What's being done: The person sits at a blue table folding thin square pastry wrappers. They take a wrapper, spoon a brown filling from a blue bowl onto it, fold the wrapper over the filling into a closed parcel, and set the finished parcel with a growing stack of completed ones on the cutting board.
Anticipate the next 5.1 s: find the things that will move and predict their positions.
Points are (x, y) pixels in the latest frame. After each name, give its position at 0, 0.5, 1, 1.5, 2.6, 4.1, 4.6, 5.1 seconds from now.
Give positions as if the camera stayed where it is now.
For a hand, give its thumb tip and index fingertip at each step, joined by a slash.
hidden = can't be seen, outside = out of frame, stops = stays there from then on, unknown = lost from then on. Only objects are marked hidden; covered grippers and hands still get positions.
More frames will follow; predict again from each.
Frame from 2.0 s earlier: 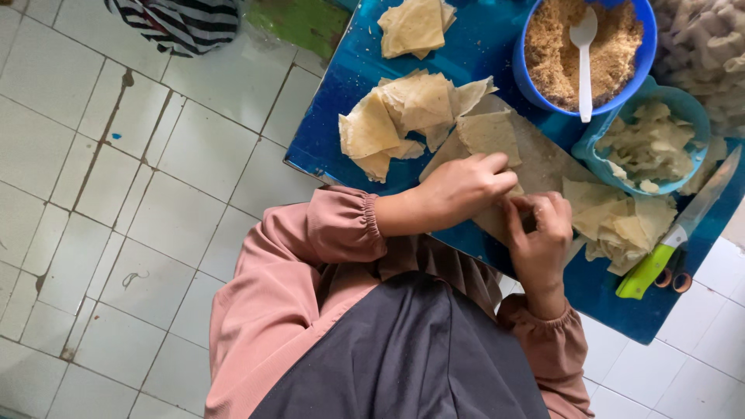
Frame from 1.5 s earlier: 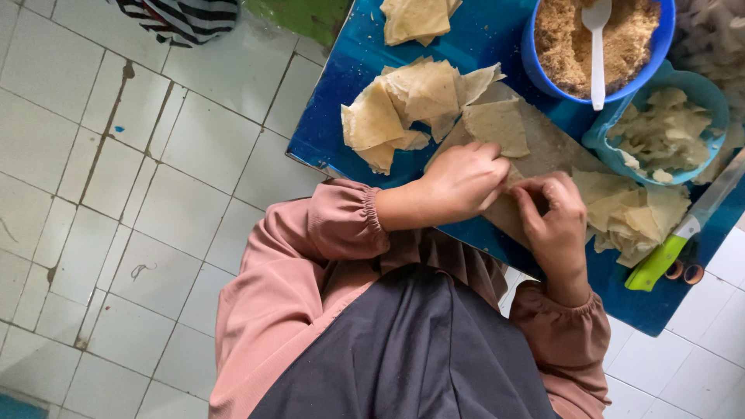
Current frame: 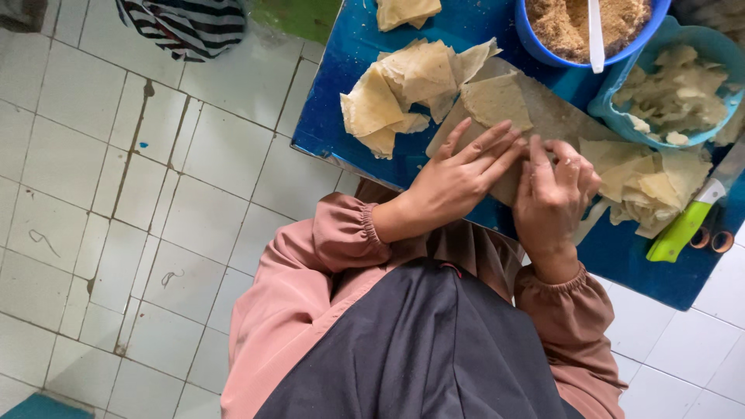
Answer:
fan-shaped pastry wrapper: (496, 101) (496, 101) (512, 110) (531, 162) (497, 153) (502, 150) (502, 137) (503, 138)
white plastic spoon: (595, 23) (595, 23) (595, 23) (594, 8) (590, 144) (589, 12) stops
left hand: (490, 174)/(520, 141) (472, 102)/(475, 82) (486, 96)/(503, 67) (521, 150)/(545, 117) (474, 151)/(470, 140) (488, 165)/(488, 147) (485, 164)/(492, 145) (471, 171)/(484, 158)
right hand: (528, 168)/(530, 148) (518, 150)/(526, 141) (744, 62)/outside (593, 65)/(615, 50) (640, 159)/(619, 148) (518, 169)/(527, 172) (502, 160)/(508, 153) (503, 169)/(504, 159)

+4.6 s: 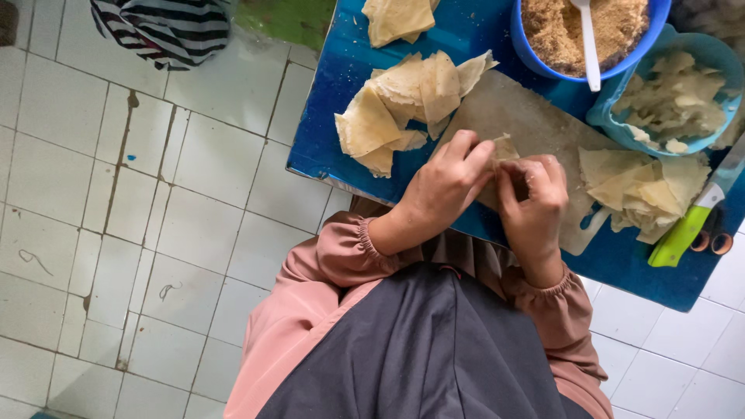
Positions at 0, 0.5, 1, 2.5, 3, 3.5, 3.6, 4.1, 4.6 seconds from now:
fan-shaped pastry wrapper: (502, 151) (503, 152) (507, 143) (501, 162) (497, 152) (498, 139) (498, 133) hidden hidden
left hand: (485, 175)/(491, 157) (471, 184)/(483, 170) (497, 164)/(482, 158) (483, 164)/(485, 155) (476, 175)/(492, 148) (473, 152)/(483, 110) (464, 153)/(472, 112) (469, 161)/(475, 132) (370, 120)/(340, 95)
right hand: (502, 171)/(507, 164) (503, 180)/(504, 170) (506, 165)/(511, 162) (497, 176)/(501, 168) (506, 171)/(508, 159) (502, 154)/(508, 136) (500, 144)/(506, 129) outside (430, 119)/(432, 115)

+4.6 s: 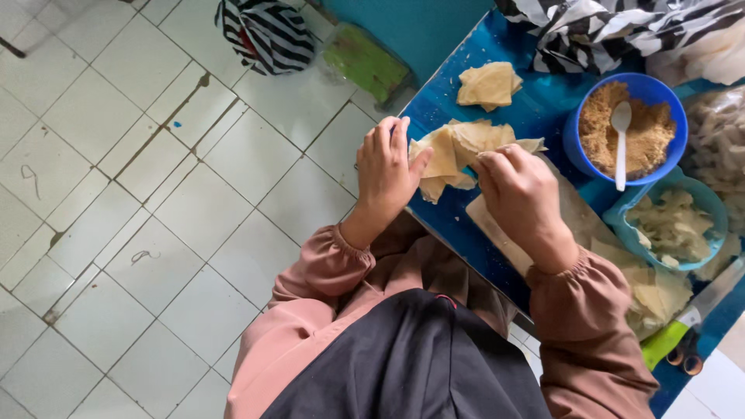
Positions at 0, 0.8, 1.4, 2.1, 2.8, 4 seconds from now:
small stack of pastry wrappers: (435, 155) (447, 151) (513, 126) (494, 158) (489, 166) (503, 168)
left hand: (432, 156)/(418, 128) (443, 129)/(449, 103) (461, 106)/(475, 89) (494, 150)/(512, 123) (497, 153)/(507, 138) (512, 141)/(521, 135)
right hand: (486, 169)/(489, 166) (473, 151)/(473, 144) (510, 129)/(516, 127) (513, 161)/(511, 155) (512, 188)/(515, 177) (540, 180)/(546, 183)

